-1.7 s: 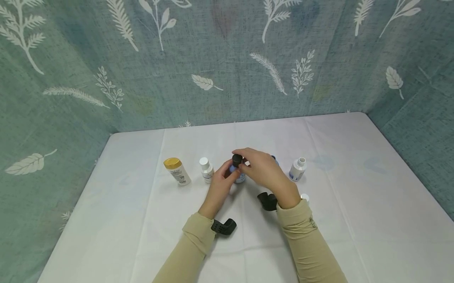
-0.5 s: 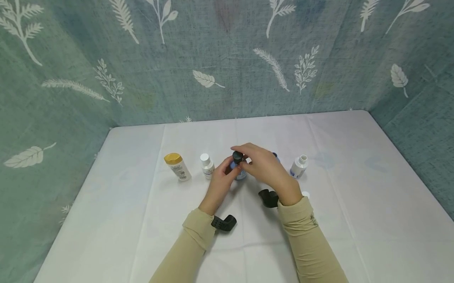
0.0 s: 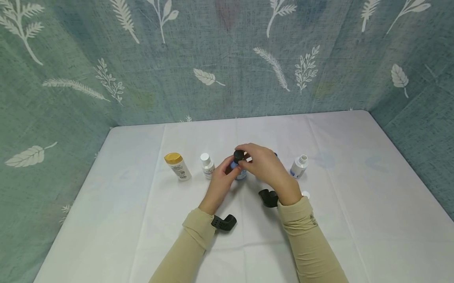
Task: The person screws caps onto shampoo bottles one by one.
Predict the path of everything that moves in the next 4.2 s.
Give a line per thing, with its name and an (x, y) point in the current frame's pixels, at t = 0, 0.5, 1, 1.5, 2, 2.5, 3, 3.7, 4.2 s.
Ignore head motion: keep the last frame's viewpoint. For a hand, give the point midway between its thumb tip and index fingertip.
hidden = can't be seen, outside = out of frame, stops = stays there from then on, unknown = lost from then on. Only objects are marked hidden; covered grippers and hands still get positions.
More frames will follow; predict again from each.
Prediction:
right hand: (229, 157) (229, 158) (227, 157) (228, 157) (228, 157) (229, 155) (229, 157) (227, 156) (232, 144)

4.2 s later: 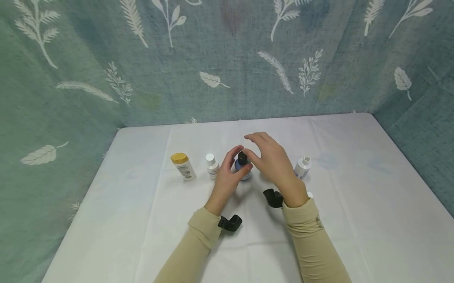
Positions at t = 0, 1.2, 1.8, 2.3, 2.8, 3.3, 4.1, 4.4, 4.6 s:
black bottle cap: hidden (278, 198) (277, 198) (279, 195) (286, 180) (292, 158) (281, 151) stops
left hand: (237, 155) (265, 161) (268, 156) stops
right hand: (236, 144) (278, 176) (265, 197) (265, 198) (272, 179) (279, 156) (268, 148) stops

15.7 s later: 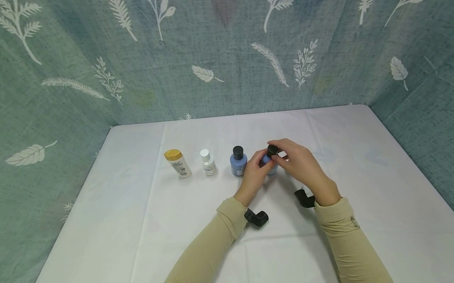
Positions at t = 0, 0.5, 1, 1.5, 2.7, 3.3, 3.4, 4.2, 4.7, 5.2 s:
left hand: (266, 154) (265, 154) (266, 155) (265, 155) (266, 155) (266, 155) (265, 154) (264, 152) (265, 146) (276, 148)
right hand: (262, 151) (262, 151) (262, 151) (260, 151) (261, 150) (261, 150) (261, 150) (265, 146) (280, 136) (293, 137)

